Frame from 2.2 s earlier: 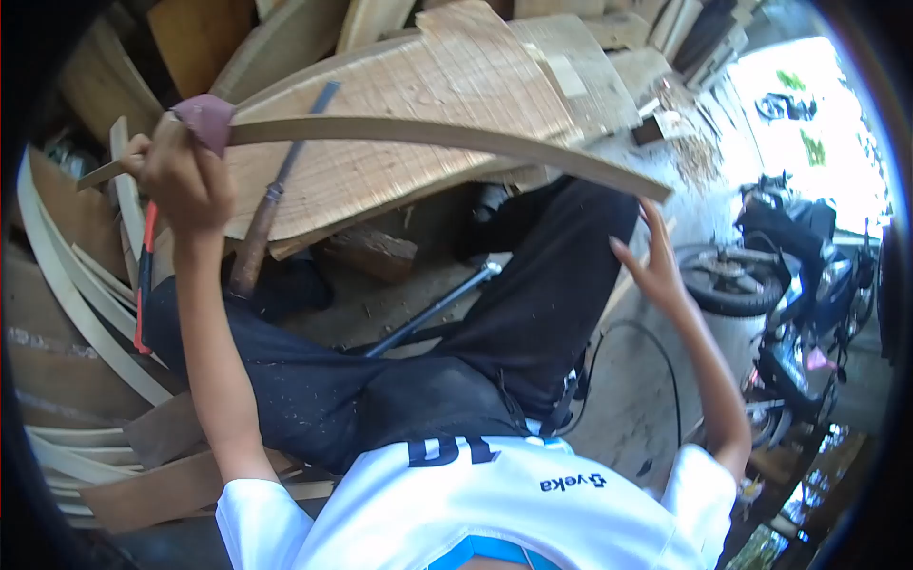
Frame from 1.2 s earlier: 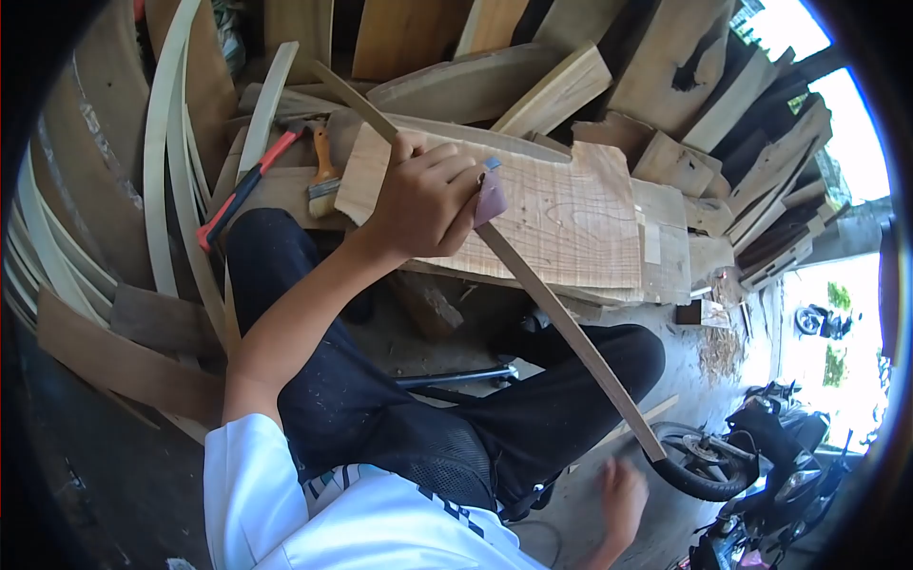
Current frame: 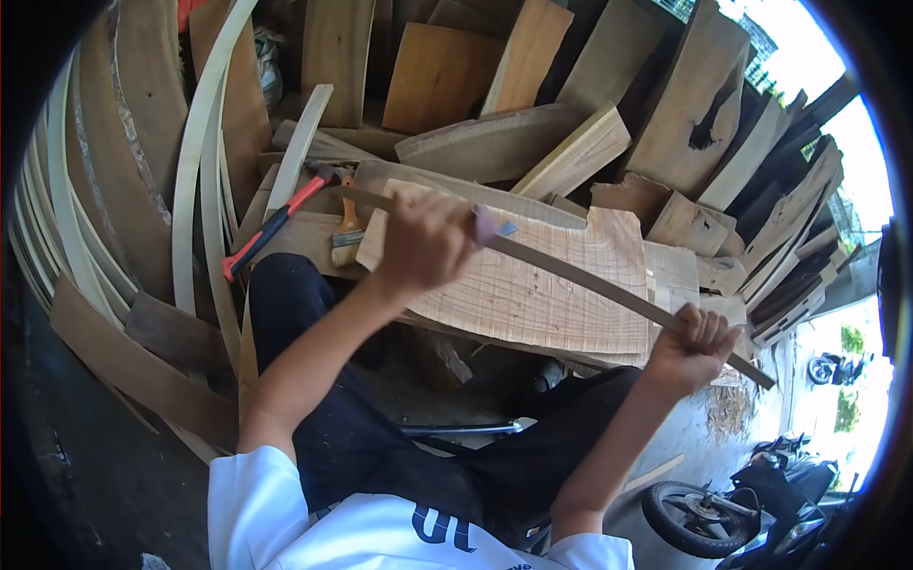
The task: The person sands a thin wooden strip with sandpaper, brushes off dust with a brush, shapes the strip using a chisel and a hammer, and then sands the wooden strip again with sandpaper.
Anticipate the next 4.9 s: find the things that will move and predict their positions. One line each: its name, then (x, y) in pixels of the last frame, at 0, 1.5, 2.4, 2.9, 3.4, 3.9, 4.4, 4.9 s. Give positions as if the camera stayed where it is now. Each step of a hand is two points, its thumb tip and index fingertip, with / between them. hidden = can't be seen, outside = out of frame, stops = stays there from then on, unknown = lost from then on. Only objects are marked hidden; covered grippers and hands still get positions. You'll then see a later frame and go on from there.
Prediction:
thin curved wooden strip: (556, 266) (560, 286) (565, 280) (567, 298) (563, 281) (560, 281) (553, 292) (546, 279)
purple sandpaper: (482, 225) (476, 260) (479, 250) (524, 285) (470, 250) (503, 260) (537, 282) (465, 244)
left hand: (488, 226)/(469, 227) (465, 262)/(470, 251) (479, 254)/(487, 240) (512, 283)/(518, 275) (473, 252)/(477, 243) (509, 269)/(511, 258) (525, 278)/(533, 267) (468, 248)/(477, 237)
right hand: (741, 327)/(712, 352) (744, 323)/(718, 347) (743, 328)/(714, 352) (719, 313)/(688, 344) (747, 329)/(720, 355) (731, 323)/(700, 348) (699, 310)/(664, 347) (733, 325)/(704, 353)

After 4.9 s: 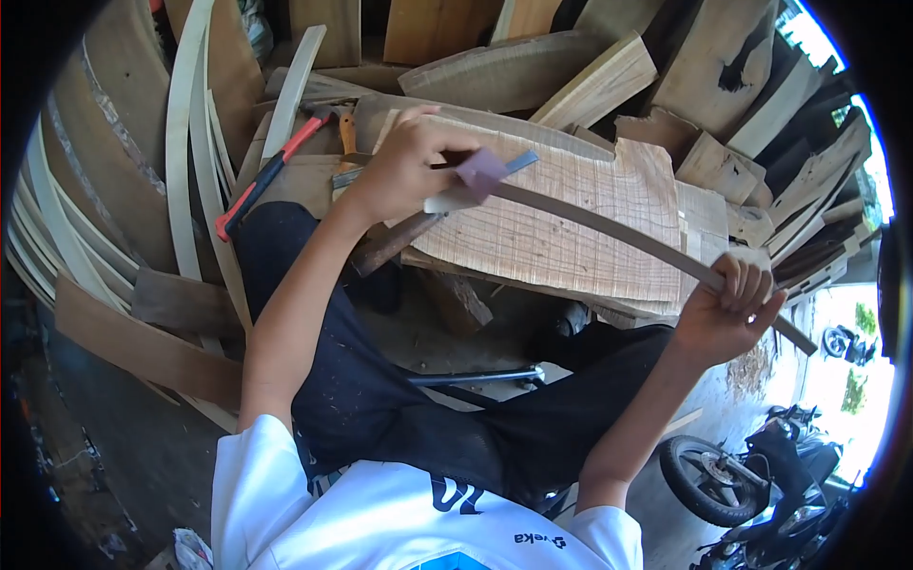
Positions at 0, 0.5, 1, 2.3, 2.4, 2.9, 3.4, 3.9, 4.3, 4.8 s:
thin curved wooden strip: (578, 215) (526, 176) (534, 179) (556, 231) (540, 184) (544, 190) (556, 229) (544, 184) (544, 195) (546, 224)
purple sandpaper: (479, 174) (483, 148) (473, 138) (538, 212) (451, 136) (467, 139) (534, 210) (450, 135) (460, 148) (516, 197)
left hand: (483, 178)/(493, 165) (470, 162)/(472, 155) (460, 149)/(456, 150) (517, 213)/(520, 222) (436, 141)/(438, 147) (457, 153)/(452, 162) (519, 210)/(517, 219) (442, 139)/(433, 144) (453, 151)/(447, 155) (511, 199)/(507, 208)
right hand: (783, 289)/(751, 316) (644, 259)/(689, 227) (648, 266)/(662, 271) (618, 263)/(640, 272) (671, 271)/(688, 282) (661, 273)/(681, 283) (636, 273)/(656, 279) (682, 282)/(693, 286) (645, 266)/(663, 280) (583, 257)/(608, 273)

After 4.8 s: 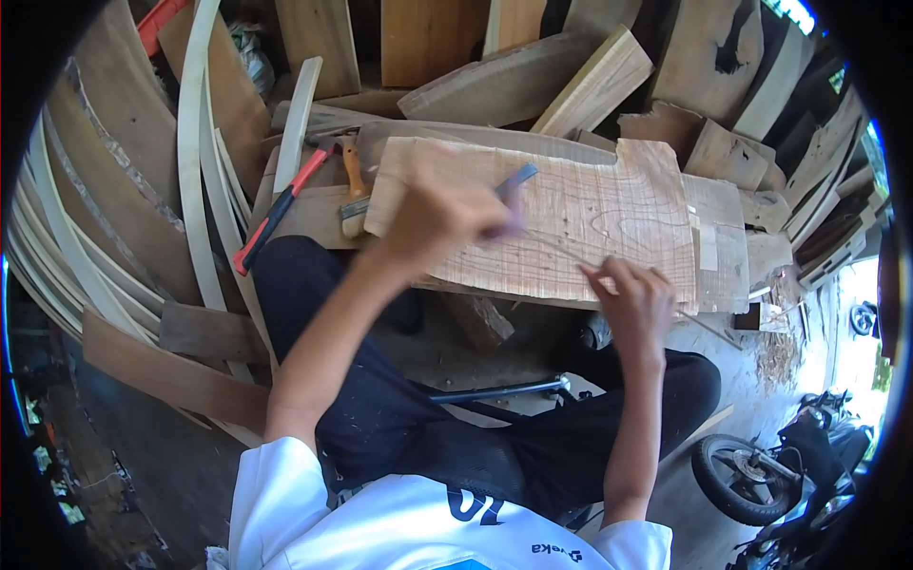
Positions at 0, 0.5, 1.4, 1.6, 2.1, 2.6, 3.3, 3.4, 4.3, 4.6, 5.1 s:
thin curved wooden strip: (542, 239) (556, 261) (552, 227) (523, 245) (544, 220) (525, 215) (523, 193) (521, 191) (498, 162) (523, 152) (505, 166)
purple sandpaper: (508, 217) (540, 243) (464, 186) (547, 242) (447, 179) (430, 152) (413, 139) (402, 131) (350, 100) (340, 119) (395, 122)
left hand: (503, 219)/(500, 228) (524, 250)/(529, 251) (453, 192)/(454, 193) (517, 235)/(517, 247) (453, 183)/(452, 190) (417, 164)/(411, 158) (403, 154)/(399, 133) (398, 149)/(388, 129) (332, 115)/(330, 103) (343, 120)/(340, 113) (359, 125)/(374, 110)
right hand: (585, 268)/(611, 282) (571, 265)/(592, 282) (623, 263)/(647, 284) (579, 263)/(606, 284) (634, 262)/(654, 281) (609, 262)/(629, 278) (613, 255)/(632, 272) (615, 257)/(633, 271) (616, 251)/(645, 273) (620, 247)/(645, 267) (599, 249)/(625, 266)

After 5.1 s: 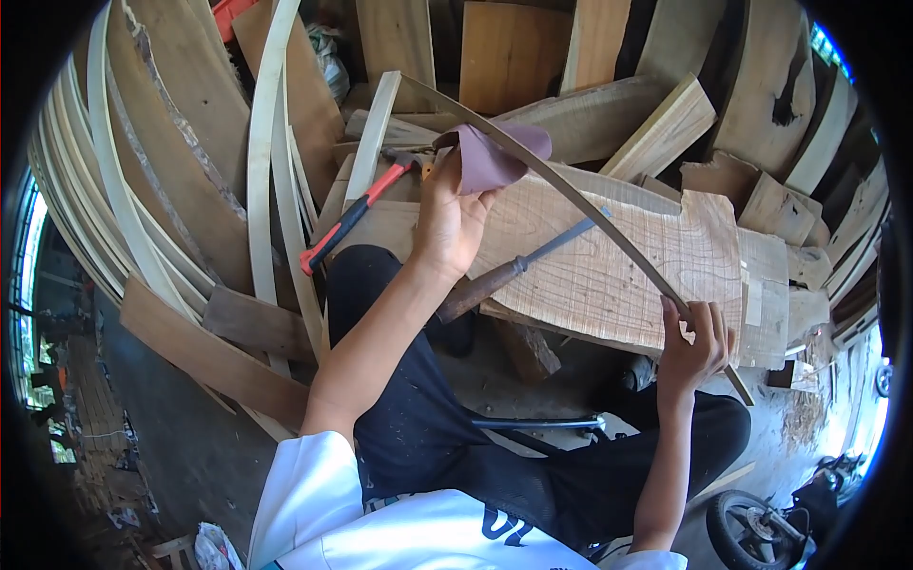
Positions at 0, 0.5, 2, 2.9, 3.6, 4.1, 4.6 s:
thin curved wooden strip: (588, 209) (567, 220) (550, 204) (514, 268) (550, 249) (567, 250) (530, 253)
purple sandpaper: (496, 154) (482, 151) (538, 171) (365, 121) (497, 148) (530, 164) (461, 140)
left hand: (463, 151)/(476, 138) (459, 147)/(461, 133) (515, 171)/(531, 169) (338, 123)/(362, 106) (460, 132)/(519, 129) (496, 143)/(535, 135) (439, 120)/(484, 119)
right hand: (664, 298)/(685, 316) (635, 306)/(654, 322) (624, 303)/(632, 334) (602, 334)/(600, 360) (614, 332)/(618, 368) (624, 323)/(623, 367) (594, 336)/(601, 371)

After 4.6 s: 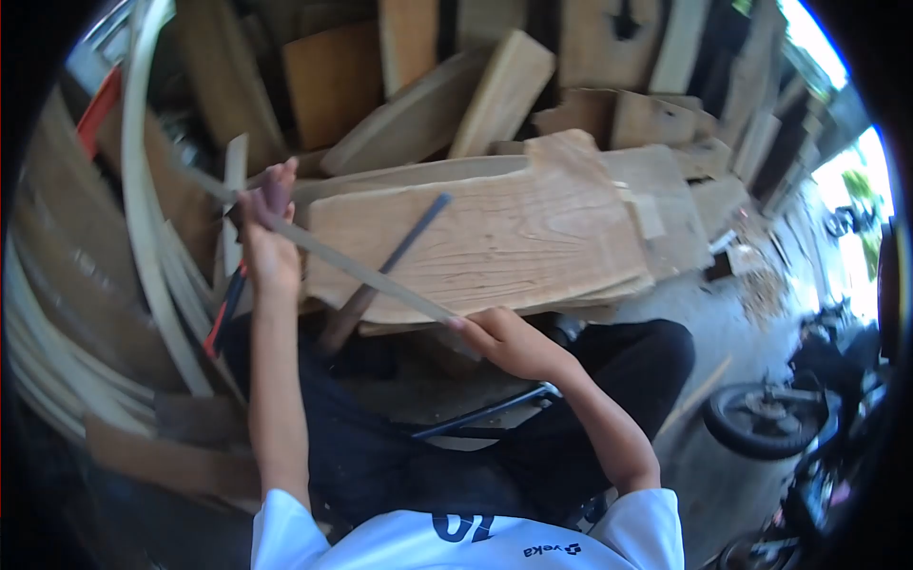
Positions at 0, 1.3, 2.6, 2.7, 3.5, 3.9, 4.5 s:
thin curved wooden strip: (357, 269) (337, 221) (371, 252) (355, 259) (352, 272) (352, 270) (506, 173)
purple sandpaper: (270, 194) (403, 240) (380, 220) (314, 193) (283, 199) (280, 199) (273, 228)
left hand: (244, 186)/(286, 165) (357, 231)/(409, 228) (333, 203)/(374, 196) (285, 182)/(331, 168) (246, 186)/(295, 178) (250, 186)/(293, 177) (283, 233)/(269, 243)
right hand: (453, 320)/(482, 349) (433, 325)/(452, 358) (447, 321)/(476, 358) (446, 325)/(476, 361) (455, 326)/(493, 357) (457, 326)/(493, 358) (542, 255)/(536, 273)

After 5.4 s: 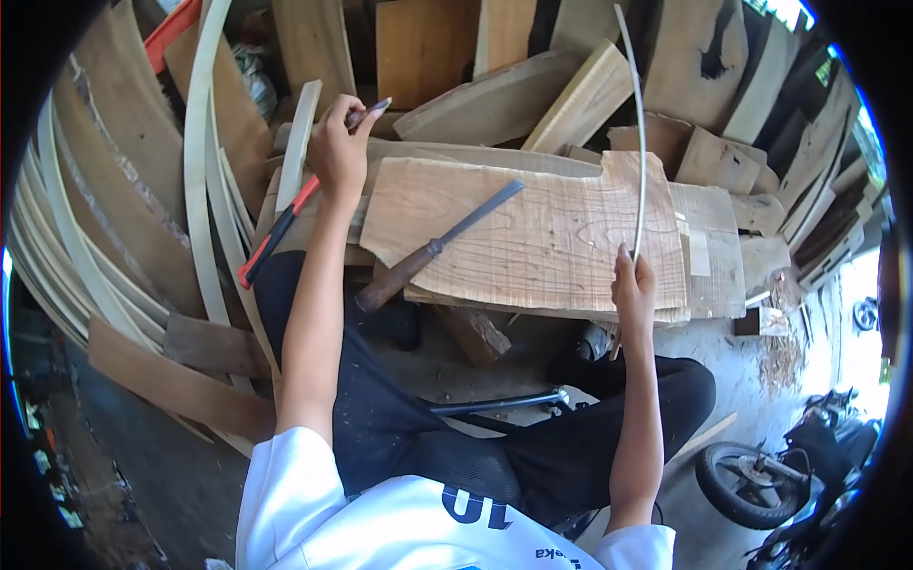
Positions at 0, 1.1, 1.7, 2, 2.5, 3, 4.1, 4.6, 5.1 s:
thin curved wooden strip: (642, 178) (463, 176) (704, 174) (697, 177) (705, 193) (721, 202) (581, 217) (493, 196) (577, 269)
purple sandpaper: (371, 113) (344, 218) stops
wooden-handled paintbrush: hidden (353, 130) (522, 195) (549, 273) (583, 233) (622, 221) (540, 260) stops
left hand: (381, 112)/(364, 112) (310, 77)/(322, 102) (549, 201)/(525, 183) (556, 245)/(550, 245) (598, 220)/(580, 216) (648, 214)/(621, 209) (478, 251)/(497, 232) (500, 250)/(514, 275) (555, 333)/(559, 340)
right hand: (622, 248)/(615, 274) (549, 286)/(568, 300) (664, 238)/(649, 244) (666, 242)/(654, 247) (676, 235)/(662, 240) (692, 239)/(677, 236) (562, 275)/(551, 282) (512, 304)/(500, 294) (578, 263)/(577, 228)

